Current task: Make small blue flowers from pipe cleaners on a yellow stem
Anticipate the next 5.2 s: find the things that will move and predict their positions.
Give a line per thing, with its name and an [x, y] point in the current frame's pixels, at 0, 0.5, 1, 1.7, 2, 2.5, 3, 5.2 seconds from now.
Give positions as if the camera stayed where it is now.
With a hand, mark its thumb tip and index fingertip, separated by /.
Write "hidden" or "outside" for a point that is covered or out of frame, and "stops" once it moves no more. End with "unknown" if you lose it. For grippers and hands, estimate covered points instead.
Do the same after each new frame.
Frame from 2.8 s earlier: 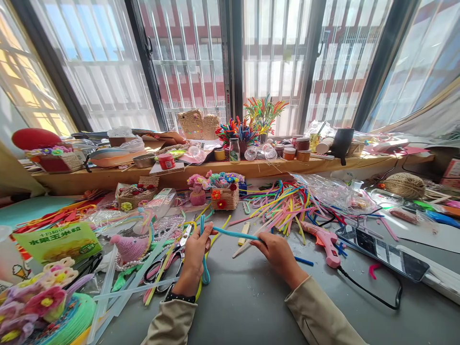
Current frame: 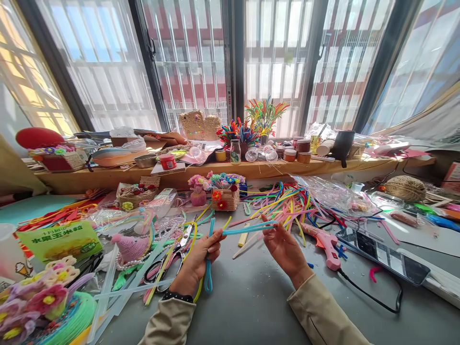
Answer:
light blue pipe cleaner: [248, 228] [259, 259] [224, 269] [213, 253] [214, 253] [204, 233] [181, 256] [159, 219]
light blue pipe cleaner: [209, 255] [214, 262] [215, 264] [207, 253] [208, 253] [206, 226] [178, 252] [153, 223]
large black-handled scissors: [171, 261] [171, 261] [171, 261] [171, 261] [171, 261] [171, 261] [175, 252] [172, 237]
left hand: [223, 231]/[221, 237] [236, 246]/[239, 257] [240, 248]/[240, 261] [223, 230]/[226, 236] [224, 231]/[225, 237] [212, 234]/[209, 242] [175, 271]/[175, 275] [167, 226]/[162, 239]
right hand: [278, 223]/[277, 223] [275, 220]/[273, 223] [249, 231]/[247, 235] [267, 235]/[264, 236] [241, 242]/[237, 239] [233, 247]/[229, 246] [232, 250]/[227, 248] [195, 291]/[191, 278]

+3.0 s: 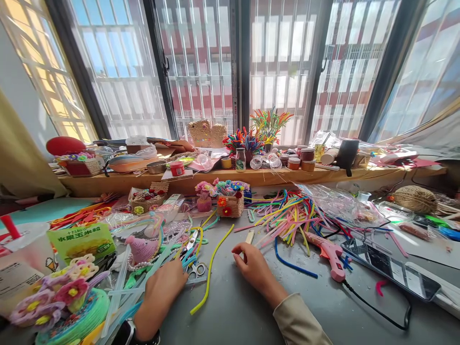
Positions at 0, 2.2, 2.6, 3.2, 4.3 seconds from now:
light blue pipe cleaner: [188, 259] [170, 222] [159, 214] [200, 229] [235, 232]
light blue pipe cleaner: [186, 255] [165, 226] [155, 223] [194, 243] [231, 244]
large black-handled scissors: [184, 255] [182, 240] [184, 216] [224, 218] [246, 221]
left hand: [183, 273]/[183, 277] [177, 230]/[172, 242] [174, 222]/[173, 231] [215, 240]/[212, 250] [245, 240]/[243, 248]
right hand: [237, 256]/[233, 253] [201, 294]/[198, 281] [202, 292]/[200, 262] [223, 237]/[220, 229] [248, 245]/[240, 241]

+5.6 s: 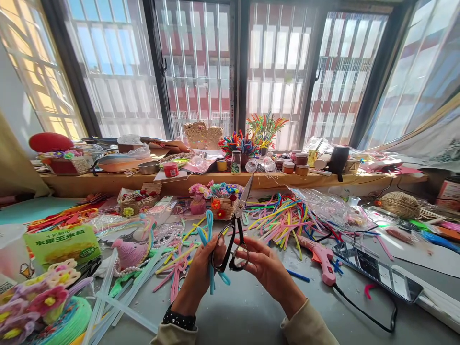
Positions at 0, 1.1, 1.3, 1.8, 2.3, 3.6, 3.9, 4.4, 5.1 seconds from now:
light blue pipe cleaner: [210, 240] [229, 249] [224, 253] [212, 242] [213, 236] [228, 239] [229, 237] [231, 239] [233, 236]
light blue pipe cleaner: [210, 255] [225, 261] [220, 259] [208, 249] [209, 257] [213, 263] [213, 258] stops
large black-handled scissors: [237, 218] [256, 229] [256, 231] [266, 239] [256, 255] [248, 259] [250, 252] [253, 250] [259, 247]
left hand: [219, 236]/[220, 250] [234, 241]/[244, 257] [227, 238]/[239, 246] [220, 229]/[226, 233] [217, 232]/[215, 247] [225, 243]/[228, 256] [228, 241]/[234, 246] [229, 243]/[231, 253] [228, 241]/[232, 251]
right hand: [250, 255]/[242, 238] [249, 260]/[247, 257] [250, 262]/[247, 256] [255, 268]/[252, 266] [258, 294]/[246, 291] [261, 293]/[247, 298] [271, 281]/[248, 286] [273, 274]/[255, 276] [261, 265]/[268, 298]

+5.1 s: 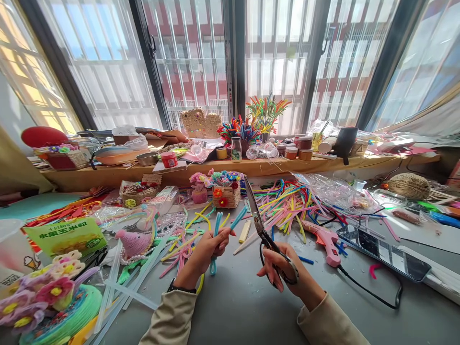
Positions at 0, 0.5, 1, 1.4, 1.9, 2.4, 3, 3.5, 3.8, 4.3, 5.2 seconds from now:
light blue pipe cleaner: [234, 224] [214, 226] stops
light blue pipe cleaner: [215, 244] [204, 233] [180, 231] [197, 223] [201, 220] [226, 223] [214, 223] [223, 221] [241, 218] [245, 219] [242, 222]
large black-handled scissors: [262, 234] [264, 234] [260, 234] [258, 234] [254, 235] [258, 228] [246, 244] [247, 241] [257, 227] [262, 226] [266, 232]
left hand: [230, 229]/[235, 238] [207, 218]/[214, 225] [179, 220]/[187, 223] [205, 217]/[205, 215] [207, 218]/[212, 214] [226, 231]/[232, 214] [217, 220]/[214, 218] [224, 226]/[224, 221] [234, 235]/[237, 234] [236, 239]/[239, 245] [234, 238]/[235, 247]
right hand: [264, 251]/[272, 282] [263, 247]/[263, 257] [261, 250]/[259, 258] [268, 255]/[256, 256] [276, 260]/[251, 261] [274, 252]/[254, 253] [282, 262]/[243, 276] [278, 258]/[242, 271] [285, 247]/[251, 253] [275, 252]/[256, 252] [268, 246]/[274, 268]

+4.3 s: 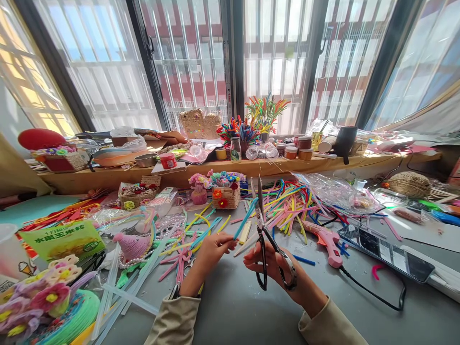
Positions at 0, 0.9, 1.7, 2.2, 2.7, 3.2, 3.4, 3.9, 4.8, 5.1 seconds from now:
light blue pipe cleaner: [244, 220] [242, 224] [220, 212] [222, 213] [228, 213] [221, 223] [225, 221] stops
large black-handled scissors: [262, 228] [266, 233] [275, 243] [278, 244] [281, 251] stops
short light blue pipe cleaner piece: hidden hidden hidden hidden [237, 208] [251, 230] [250, 231] [247, 232] [235, 235] [235, 236]
left hand: [236, 241]/[239, 246] [233, 239]/[235, 248] [219, 228]/[220, 235] [219, 229]/[221, 234] [223, 227]/[226, 235] [221, 232]/[224, 240] [222, 229]/[221, 224] [237, 240]/[238, 246] [234, 236]/[233, 227] [235, 238]/[234, 231]
right hand: [275, 254]/[256, 254] [268, 248]/[275, 269] [277, 252]/[283, 258] [276, 258]/[286, 256] [252, 229]/[255, 230] [248, 226]/[246, 231] [249, 226]/[246, 231] [255, 222]/[248, 222] [242, 236]/[239, 241] [241, 238]/[238, 241]

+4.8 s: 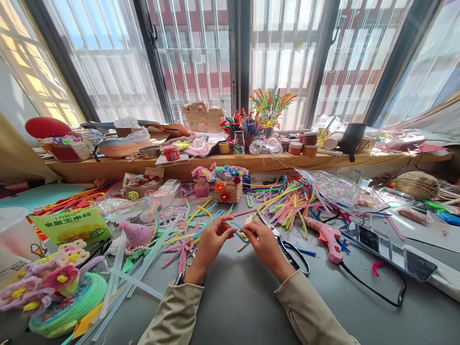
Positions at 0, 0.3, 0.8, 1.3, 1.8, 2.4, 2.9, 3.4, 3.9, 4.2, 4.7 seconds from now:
short light blue pipe cleaner piece: [236, 227] [237, 229] [238, 233] [239, 229] [239, 230] [240, 230] [243, 230] stops
left hand: [236, 228]/[235, 220] [236, 230]/[236, 223] [235, 227]/[235, 230] [233, 224]/[233, 226] [233, 227]/[235, 232] [228, 221]/[230, 222] [237, 232]/[238, 228] [233, 227]/[237, 230] [236, 232]/[239, 231] [236, 234]/[240, 234] [238, 235]/[240, 238]
right hand: [244, 229]/[240, 233] [243, 230]/[240, 233] [243, 233]/[239, 233] [243, 236]/[242, 226] [246, 234]/[243, 228] [250, 233]/[244, 230] [249, 234]/[244, 231] [248, 235]/[243, 235] [249, 235]/[244, 234] [248, 231]/[248, 227] [253, 225]/[252, 224]

